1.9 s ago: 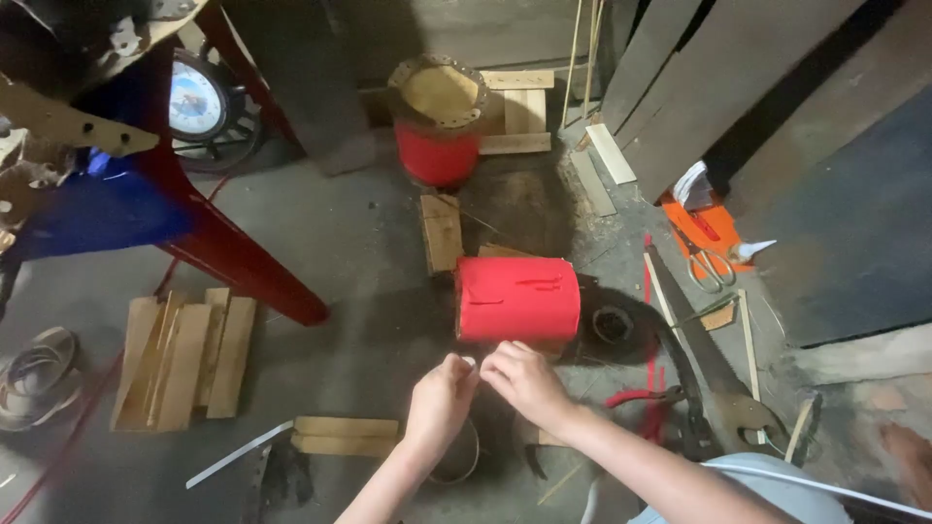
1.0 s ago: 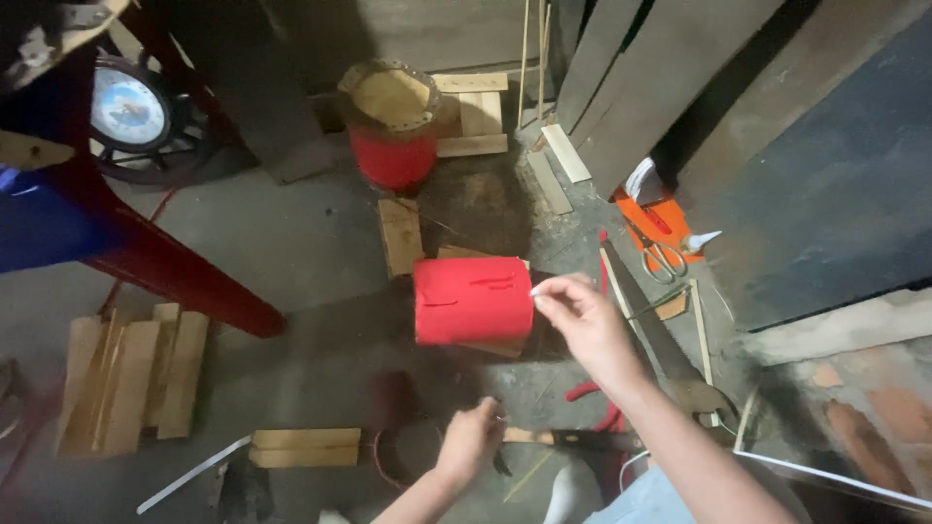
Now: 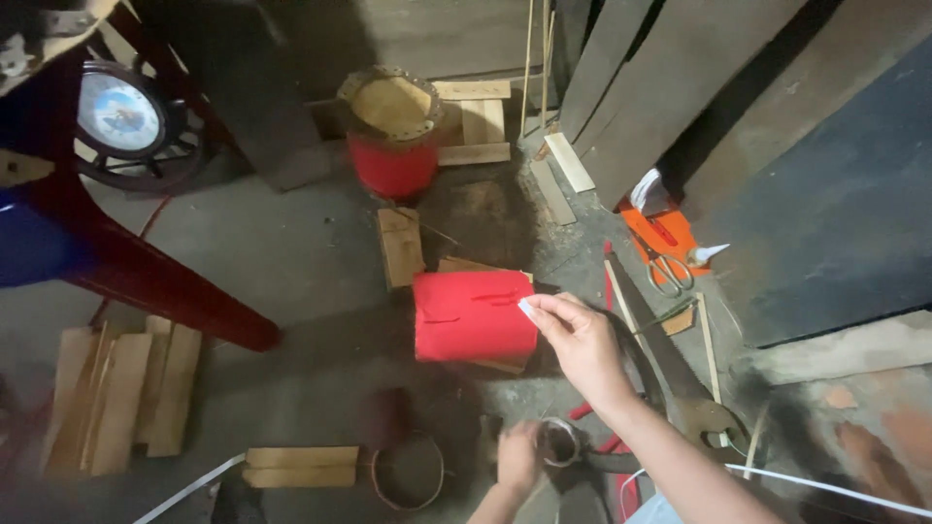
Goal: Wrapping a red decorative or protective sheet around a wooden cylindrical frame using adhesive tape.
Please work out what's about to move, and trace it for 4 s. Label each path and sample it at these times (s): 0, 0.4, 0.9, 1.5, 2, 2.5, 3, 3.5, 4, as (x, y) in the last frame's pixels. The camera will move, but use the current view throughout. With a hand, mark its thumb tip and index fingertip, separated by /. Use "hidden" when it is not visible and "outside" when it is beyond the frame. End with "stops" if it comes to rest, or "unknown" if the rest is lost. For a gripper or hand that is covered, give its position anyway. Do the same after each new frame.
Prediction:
short white tape strip: (526, 307) (490, 322) (461, 365) (457, 361) (471, 339) (449, 328) (439, 321) (434, 313) (432, 317)
left hand: (545, 453)/(546, 432) (407, 343)/(395, 332) (457, 364)/(459, 366) (448, 362)/(446, 358) (422, 323)/(428, 303) (436, 308)/(434, 303) stops
right hand: (533, 312)/(526, 303) (489, 332)/(488, 325) (459, 375)/(465, 313) (463, 361)/(465, 365) (479, 342)/(477, 340) (456, 329)/(454, 331) (443, 322)/(445, 322) (443, 317)/(444, 316) (442, 318)/(441, 315)

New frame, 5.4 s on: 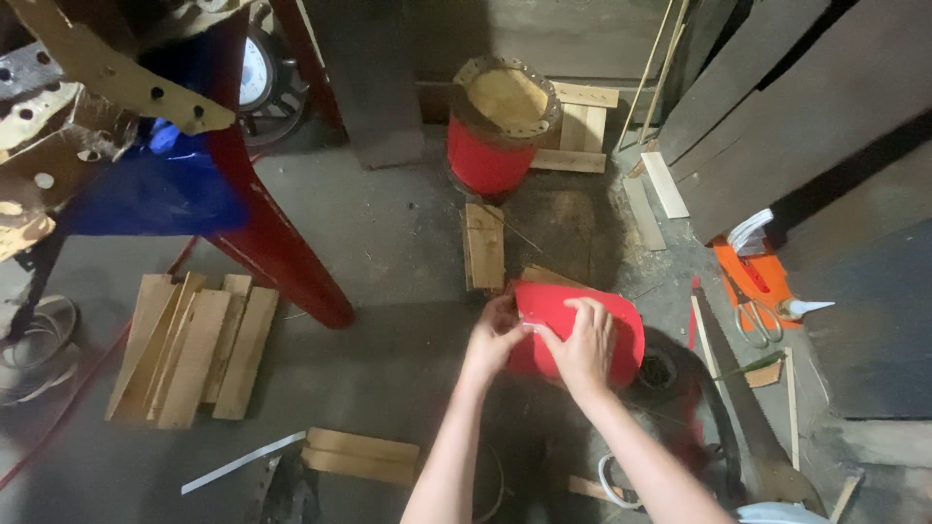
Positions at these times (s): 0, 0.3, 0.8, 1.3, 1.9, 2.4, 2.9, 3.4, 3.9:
left hand: (536, 325)/(515, 299) (530, 323)/(515, 300) (523, 335)/(511, 301) stops
right hand: (538, 328)/(567, 305) (544, 327)/(552, 305) (542, 335)/(536, 332) (526, 333)/(530, 331) stops

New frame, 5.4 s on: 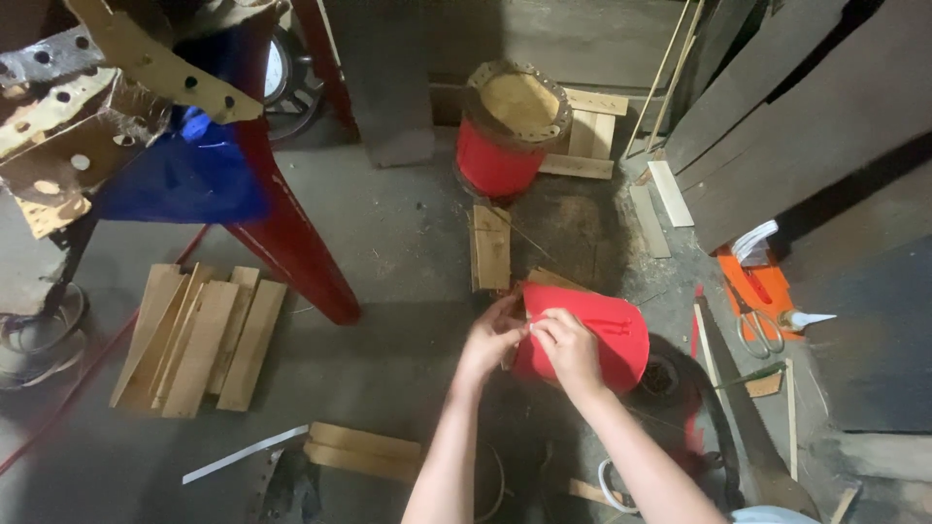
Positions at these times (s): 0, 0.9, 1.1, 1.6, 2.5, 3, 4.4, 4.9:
right hand: (533, 332)/(535, 331) (534, 330)/(534, 329) (536, 328)/(534, 327) (535, 329)/(536, 329) (536, 330)/(540, 330) (541, 330)/(543, 332) (546, 335)/(552, 320) (556, 326)/(558, 326)

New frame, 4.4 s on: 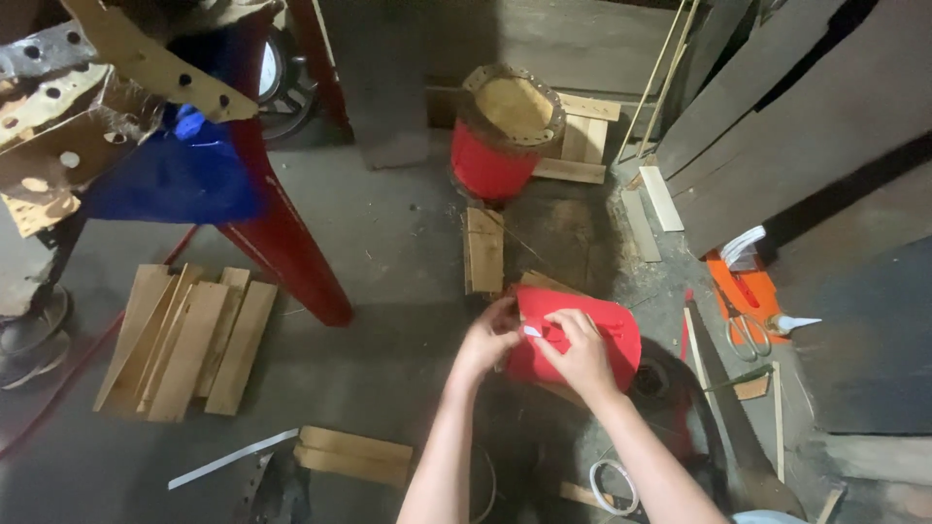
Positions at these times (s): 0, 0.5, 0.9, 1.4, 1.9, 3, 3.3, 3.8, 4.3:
left hand: (529, 337)/(515, 302) (532, 336)/(519, 306) (533, 340)/(528, 334) (527, 342)/(527, 339) (527, 341)/(526, 338) (529, 339)/(528, 334) (525, 340)/(526, 335) (530, 334)/(528, 336) (513, 332)/(513, 332)

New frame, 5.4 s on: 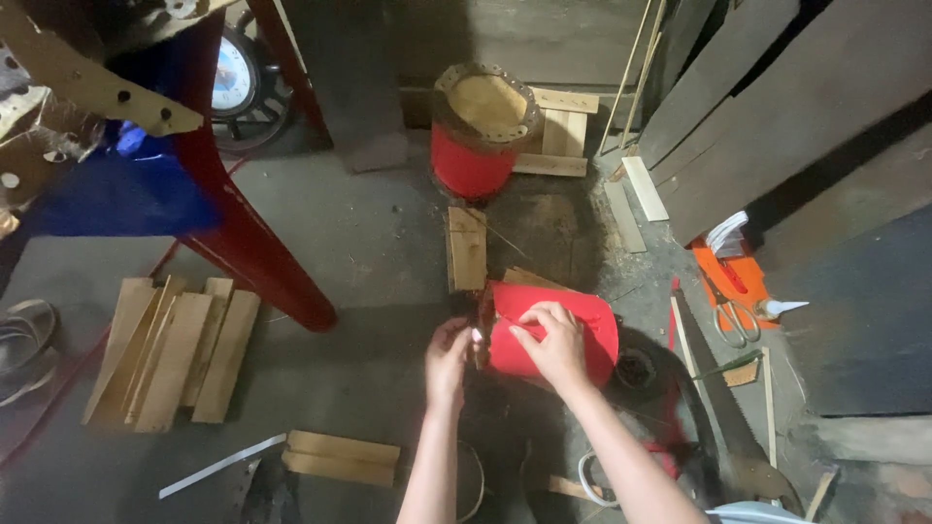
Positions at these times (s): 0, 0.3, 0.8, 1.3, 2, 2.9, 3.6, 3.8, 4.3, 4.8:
white tape roll: (601, 479) (601, 479) (601, 479) (601, 479) (573, 435) (599, 428) (547, 452) (556, 429) (566, 429) (547, 414)
short white tape strip: (476, 335) (492, 348) hidden hidden hidden hidden hidden hidden hidden hidden
left hand: (469, 333)/(464, 322) (484, 342)/(476, 330) (496, 339)/(486, 326) (508, 320)/(504, 315) (466, 332)/(463, 327) (550, 382)/(563, 397) (521, 406)/(527, 385) (593, 508)/(535, 455) (575, 466)/(572, 415) (550, 453)/(558, 431)
right hand: (512, 333)/(521, 325) (488, 355)/(494, 351) (510, 445)/(499, 438) (513, 499)/(504, 492) (585, 419)/(585, 411) (612, 436)/(589, 394) (551, 469)/(554, 427) (547, 458)/(547, 399) (550, 447)/(551, 400) (551, 447)/(570, 416)

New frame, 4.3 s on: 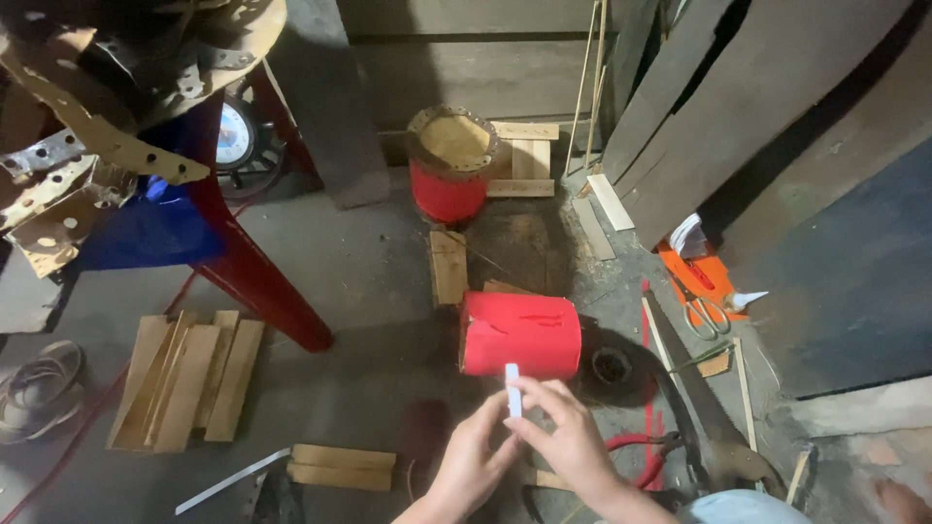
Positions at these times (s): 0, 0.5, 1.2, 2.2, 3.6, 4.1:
white tape roll: (513, 397) (502, 391) (498, 399) (485, 402) (535, 523) hidden
short white tape strip: hidden hidden hidden (519, 412) (538, 406) (511, 403)
left hand: (527, 432)/(525, 391) (512, 428)/(518, 409) (515, 431)/(517, 408) (505, 421)/(502, 431) (537, 412)/(534, 401) (510, 406)/(511, 415)
right hand: (512, 423)/(510, 383) (516, 427)/(529, 397) (528, 402)/(532, 402) (515, 419)/(515, 408) (541, 403)/(541, 348) (527, 417)/(523, 371)

